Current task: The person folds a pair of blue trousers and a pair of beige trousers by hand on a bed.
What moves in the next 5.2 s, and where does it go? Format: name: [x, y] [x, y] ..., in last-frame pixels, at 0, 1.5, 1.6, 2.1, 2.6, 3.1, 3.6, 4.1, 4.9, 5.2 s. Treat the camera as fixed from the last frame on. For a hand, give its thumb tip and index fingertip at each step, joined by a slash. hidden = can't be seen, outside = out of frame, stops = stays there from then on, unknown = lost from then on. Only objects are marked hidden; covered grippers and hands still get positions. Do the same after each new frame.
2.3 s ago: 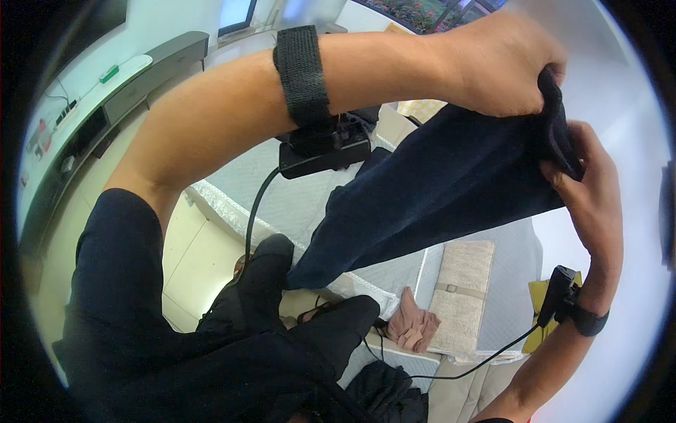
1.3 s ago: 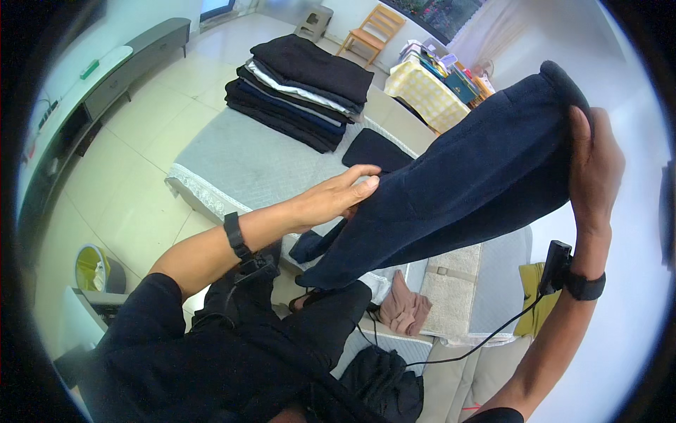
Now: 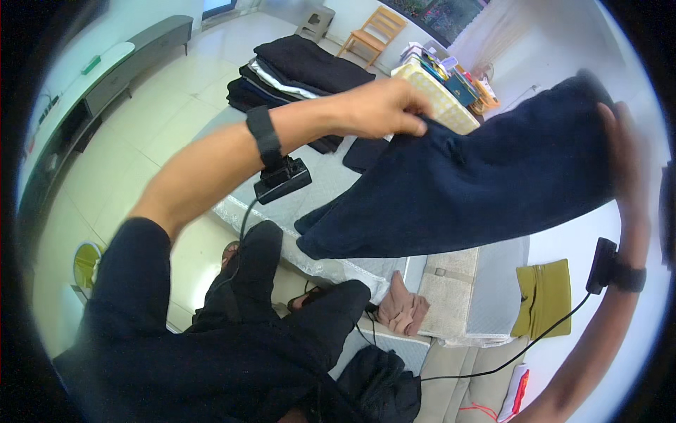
dark blue trousers: [470, 185] [448, 105] [429, 84] outside [330, 62] [339, 190] [335, 211] [315, 207] [306, 199] [304, 205]
left hand: [423, 134]/[429, 127] [374, 43]/[377, 42] [351, 30]/[355, 29] outside [285, 20]/[286, 17] [340, 164]/[341, 161] [342, 187]/[348, 182] [317, 177]/[316, 168] [227, 144]/[222, 142] [227, 144]/[225, 142]
right hand: [616, 117]/[614, 100] [598, 44]/[597, 25] [576, 9]/[575, 4] unknown

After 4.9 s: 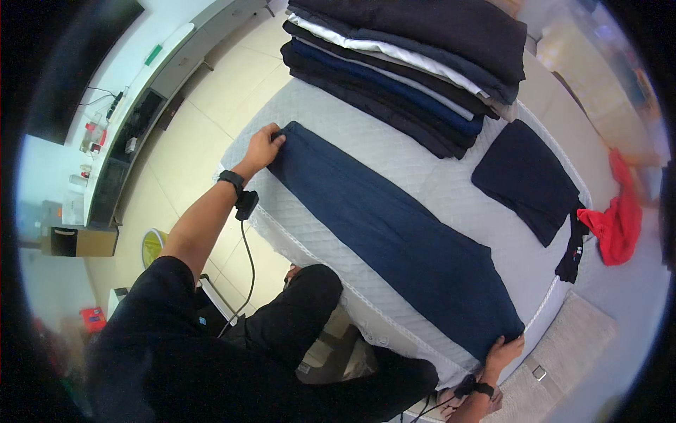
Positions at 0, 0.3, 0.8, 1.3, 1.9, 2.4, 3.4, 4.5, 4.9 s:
dark blue trousers: [396, 235] [398, 234] [401, 232] [399, 237] [444, 271] [437, 266] [441, 267] [410, 262] [448, 296]
left hand: [286, 136]/[281, 132] [287, 135]/[286, 131] [292, 139]/[283, 138] [287, 136]/[282, 137] [404, 264]/[407, 244] [363, 188]/[352, 177] [359, 193]/[355, 188] [323, 183]/[313, 177] [449, 289]/[448, 270]
right hand: [505, 337]/[522, 333] [464, 308]/[486, 292] [342, 218]/[366, 194] [334, 215]/[360, 191] [328, 242]/[343, 222] [393, 266]/[409, 260] [408, 258]/[414, 258] [378, 243]/[390, 224] [395, 252]/[408, 242]

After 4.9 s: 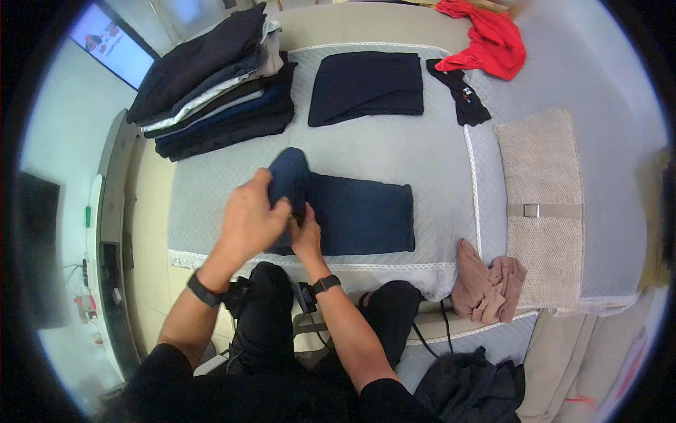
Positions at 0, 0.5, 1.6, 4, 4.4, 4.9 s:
dark blue trousers: [338, 211] [352, 216] [355, 218] [354, 215] stops
left hand: [280, 197]/[268, 186] [411, 244]/[399, 226] [332, 218]/[327, 189] [338, 218]/[337, 186] [322, 208]/[315, 176] [313, 206]/[299, 180]
right hand: [287, 216]/[300, 204] [364, 234]/[367, 218] [403, 222]/[418, 212] [387, 224]/[394, 196] [387, 225]/[394, 197] [391, 216]/[415, 193]

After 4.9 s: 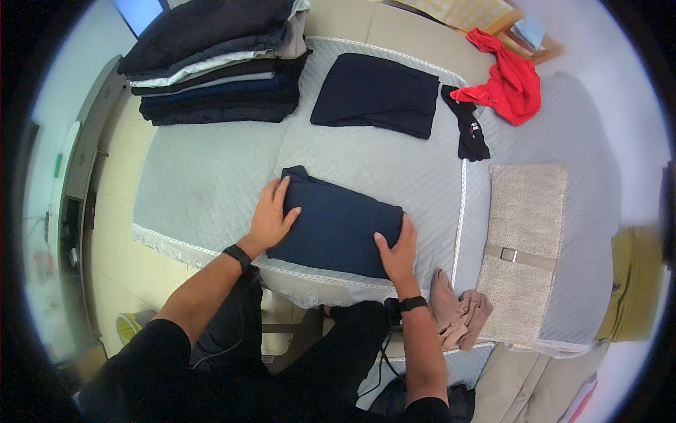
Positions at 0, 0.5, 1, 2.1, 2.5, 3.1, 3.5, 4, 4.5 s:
dark blue trousers: [336, 225] [334, 225] [354, 161] [379, 95] [378, 93] stops
left hand: [298, 209]/[288, 179] [288, 202]/[288, 198] [301, 129]/[303, 125] [325, 92]/[314, 94] [323, 94]/[323, 100] [326, 94]/[321, 77] [331, 101]/[328, 82] [324, 111]/[319, 93] [277, 200]/[285, 176]
right hand: [377, 235]/[404, 216] [387, 235]/[388, 232] [430, 175]/[424, 173] [430, 113]/[438, 117] [413, 105]/[431, 92] [401, 96]/[411, 77] [390, 97]/[400, 83] [391, 99]/[400, 84] [402, 235]/[411, 215]

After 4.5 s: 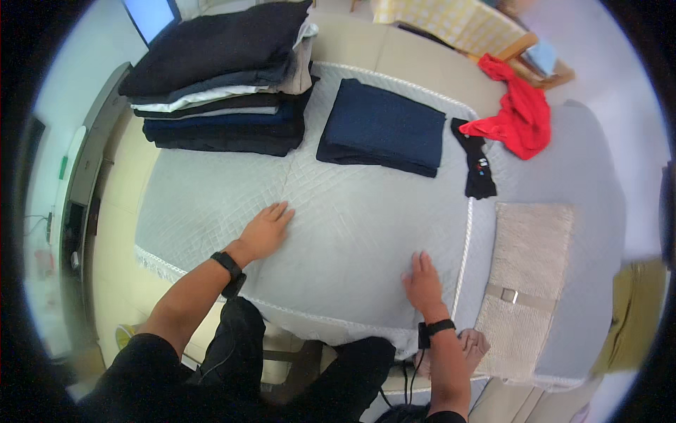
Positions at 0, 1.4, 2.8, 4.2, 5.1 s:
pinkish beige trousers: [470, 349] [451, 349] [461, 360] outside outside
left hand: [285, 232]/[295, 209] [256, 318]/[256, 292] [264, 312]/[262, 288] [256, 390]/[273, 383] [263, 334]/[275, 328]
right hand: [408, 274]/[419, 254] [433, 359]/[457, 356] [451, 351]/[461, 343] [376, 417]/[401, 390] unknown

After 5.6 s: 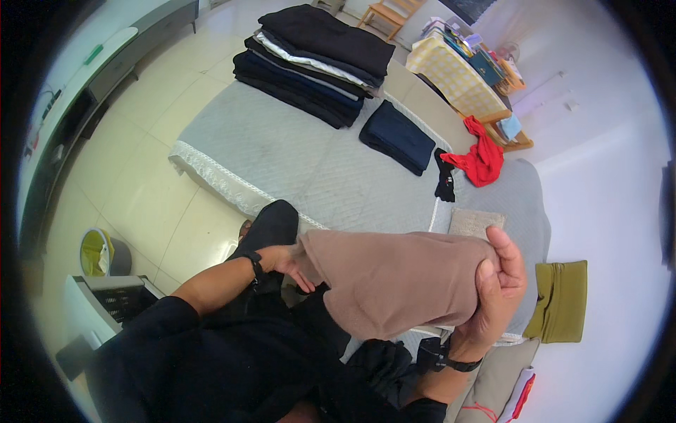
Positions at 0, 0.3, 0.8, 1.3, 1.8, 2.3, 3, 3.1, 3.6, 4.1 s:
pinkish beige trousers: [391, 280] [373, 294] [369, 288] [322, 259] [306, 279] [301, 275] [300, 275] [300, 273] [298, 268] [313, 271]
left hand: [316, 245]/[324, 270] [316, 265]/[325, 276] [303, 228]/[312, 227] [254, 219]/[258, 208] [246, 239]/[237, 230] [239, 233]/[237, 220] [238, 235]/[236, 224] [237, 228]/[239, 223] [243, 212]/[244, 193] [274, 241]/[287, 214]
right hand: [482, 263]/[491, 226] [460, 279]/[470, 238] [471, 307]/[479, 271] [424, 311]/[425, 300] [398, 321]/[402, 326] [397, 323]/[400, 325] [395, 316]/[396, 317] [392, 315]/[393, 315] [386, 316]/[390, 314] [378, 289]/[383, 277]

